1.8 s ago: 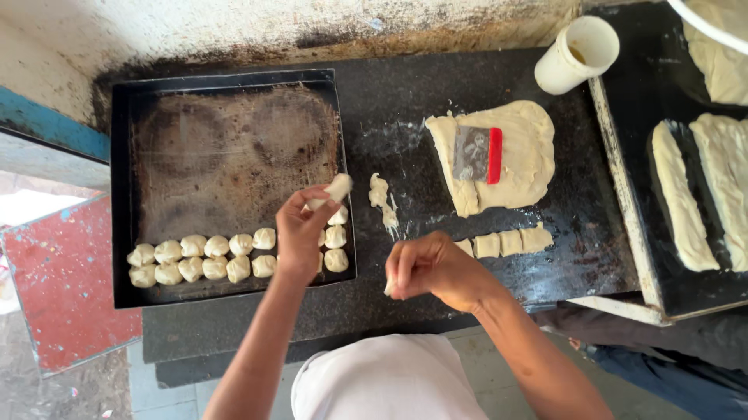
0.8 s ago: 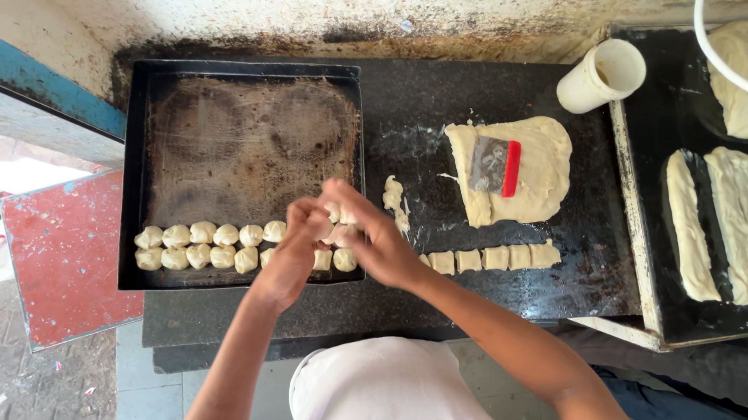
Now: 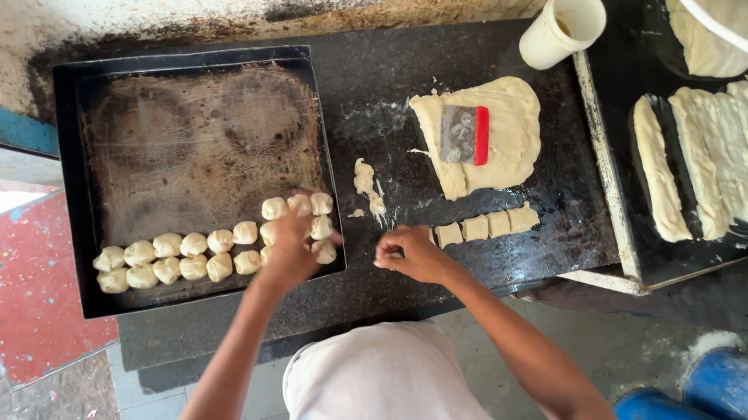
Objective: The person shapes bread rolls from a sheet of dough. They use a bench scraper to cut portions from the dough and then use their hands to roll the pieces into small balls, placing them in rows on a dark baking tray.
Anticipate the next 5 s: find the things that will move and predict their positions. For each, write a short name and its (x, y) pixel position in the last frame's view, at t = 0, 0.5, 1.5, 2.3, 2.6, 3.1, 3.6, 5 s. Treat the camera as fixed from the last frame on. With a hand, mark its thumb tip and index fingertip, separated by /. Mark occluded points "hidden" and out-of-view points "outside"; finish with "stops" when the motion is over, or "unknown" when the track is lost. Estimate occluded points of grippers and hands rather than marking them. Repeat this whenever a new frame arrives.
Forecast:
small dough piece: (425, 237) (340, 233) (350, 233) (307, 232) (238, 247) (252, 216) (242, 218) (242, 218)
small dough piece: (448, 234) (448, 234) (448, 234) (448, 234) (448, 234) (448, 234) (376, 270) (365, 272)
left hand: (329, 238)/(331, 212) (338, 224)/(339, 195) (337, 236)/(333, 228) (317, 241)/(317, 203) (225, 216)/(247, 189) (251, 205)/(248, 193) (337, 252)/(325, 214) (342, 231)/(336, 201)
right hand: (378, 254)/(379, 250) (343, 249)/(341, 226) (356, 239)/(350, 215) (315, 228)/(310, 196) (278, 251)/(261, 225) (364, 192)/(353, 179) (374, 255)/(370, 231) (354, 226)/(342, 217)

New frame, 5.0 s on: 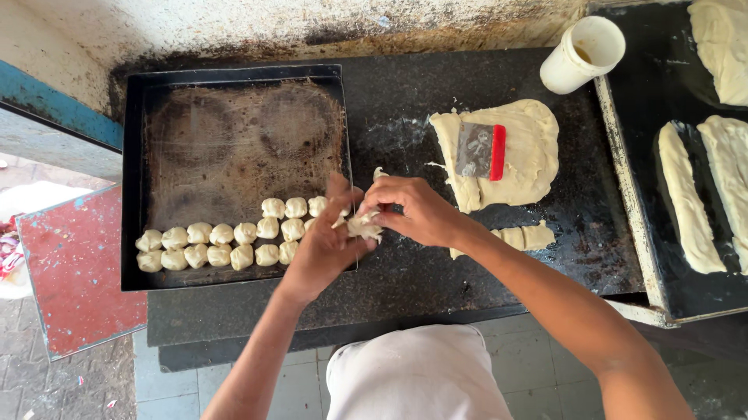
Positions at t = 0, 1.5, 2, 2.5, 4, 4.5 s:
small dough piece: (362, 225) (359, 206) (364, 218) (335, 214) (252, 220) (252, 220)
small dough piece: (458, 250) (458, 250) (458, 250) (458, 250) (342, 213) (344, 231)
left hand: (359, 232)/(356, 205) (360, 214)/(351, 188) (362, 225)/(373, 202) (298, 233)/(271, 212) (337, 218)/(344, 210) (346, 230)/(346, 222)
right hand: (369, 225)/(359, 215) (373, 227)/(369, 216) (369, 220)/(364, 181) (345, 184)/(317, 204) (379, 207)/(381, 203) (392, 243)/(384, 237)

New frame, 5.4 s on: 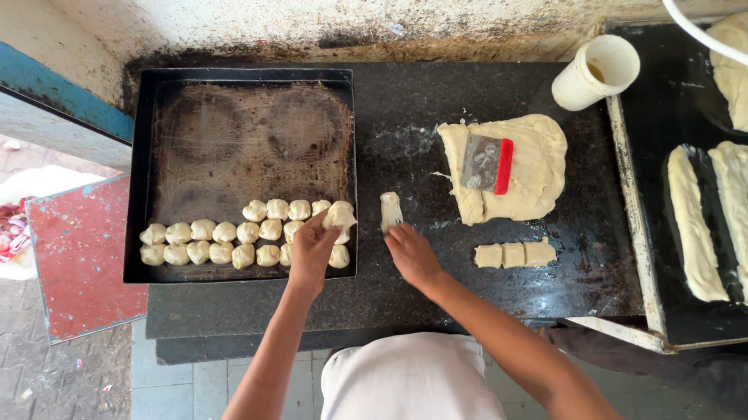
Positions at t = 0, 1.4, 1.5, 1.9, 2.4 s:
small dough piece: (340, 217) (352, 225) (344, 219) (359, 230) (350, 236)
left hand: (339, 226)/(328, 210) (357, 234)/(351, 219) (347, 223)/(341, 211) (356, 237)/(350, 231) (349, 236)/(356, 210)
right hand: (389, 245)/(384, 234) (370, 242)/(367, 233) (372, 259)/(369, 254) (368, 237)/(361, 216) (363, 236)/(356, 216)

